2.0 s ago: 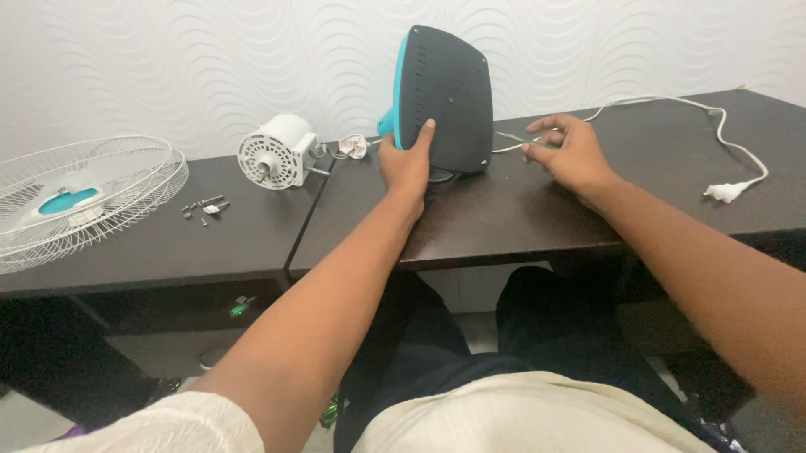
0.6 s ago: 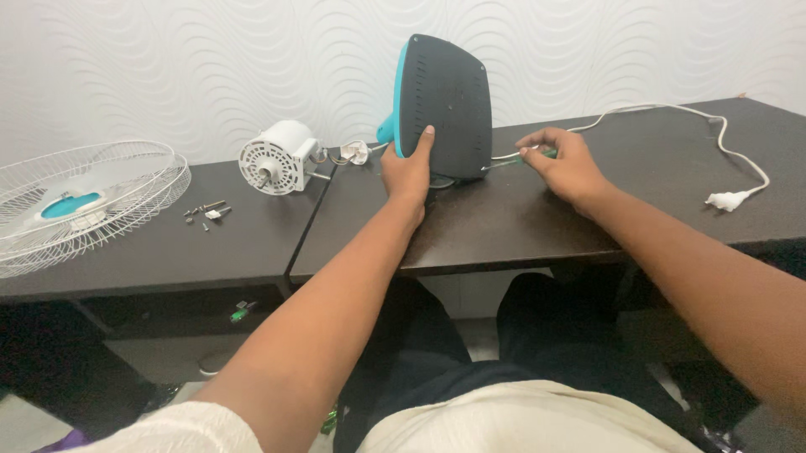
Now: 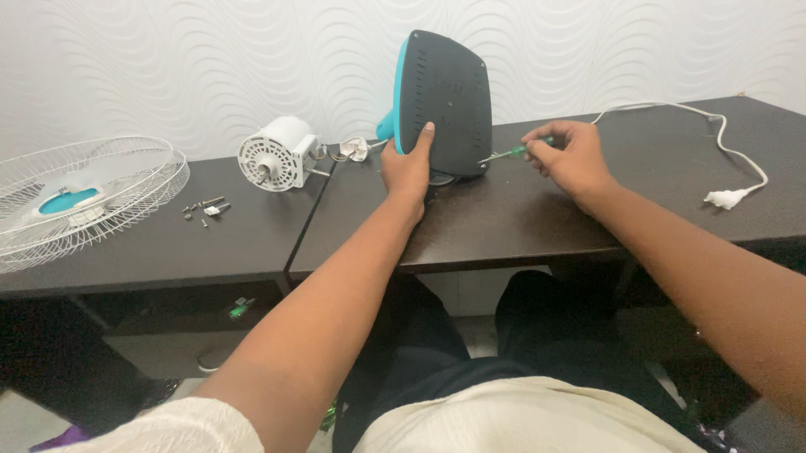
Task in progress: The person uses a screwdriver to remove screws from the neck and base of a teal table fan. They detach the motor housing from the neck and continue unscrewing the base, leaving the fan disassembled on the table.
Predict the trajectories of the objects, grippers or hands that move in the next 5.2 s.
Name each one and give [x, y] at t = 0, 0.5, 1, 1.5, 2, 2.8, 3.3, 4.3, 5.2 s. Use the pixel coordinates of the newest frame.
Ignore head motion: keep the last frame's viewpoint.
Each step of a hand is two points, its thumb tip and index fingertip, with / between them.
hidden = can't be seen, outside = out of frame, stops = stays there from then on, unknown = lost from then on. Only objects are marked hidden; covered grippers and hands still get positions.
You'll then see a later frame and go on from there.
right hand: [531, 145]/[525, 143] [535, 147]/[531, 144] [533, 148]/[528, 144] [530, 148]/[525, 143] [523, 145]/[523, 142] [523, 146]/[523, 143] [522, 146]/[522, 143] [497, 170]/[512, 176] [511, 166]/[513, 167]

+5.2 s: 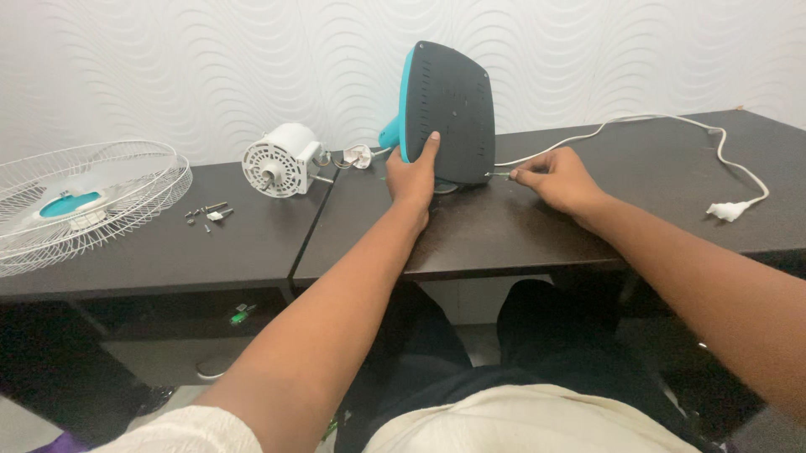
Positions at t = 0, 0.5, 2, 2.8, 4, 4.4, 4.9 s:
right hand: [514, 175]/[516, 176] [513, 171]/[516, 178] [510, 168]/[519, 166] [510, 169]/[517, 166] [511, 177]/[511, 166] [511, 176]/[510, 172] [516, 157]/[515, 160]

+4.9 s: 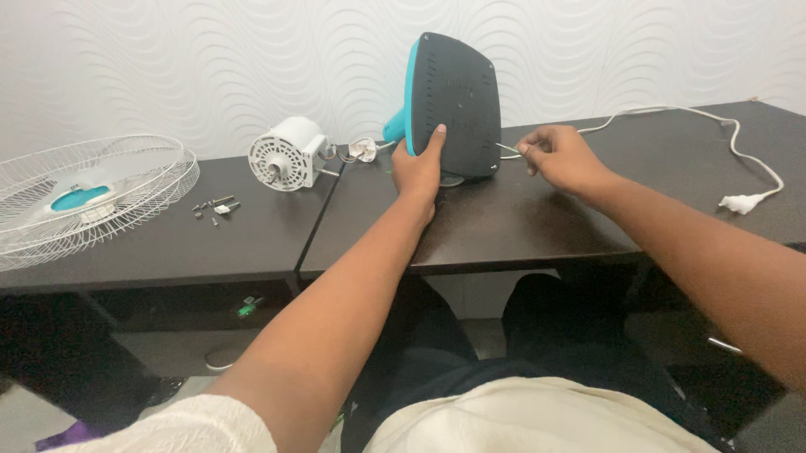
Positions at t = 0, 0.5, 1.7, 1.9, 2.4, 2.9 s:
right hand: [522, 149]/[521, 153] [523, 162]/[521, 162] [514, 163]/[521, 163] [517, 167]/[513, 159] [511, 159]/[519, 154] [510, 161]/[520, 158]

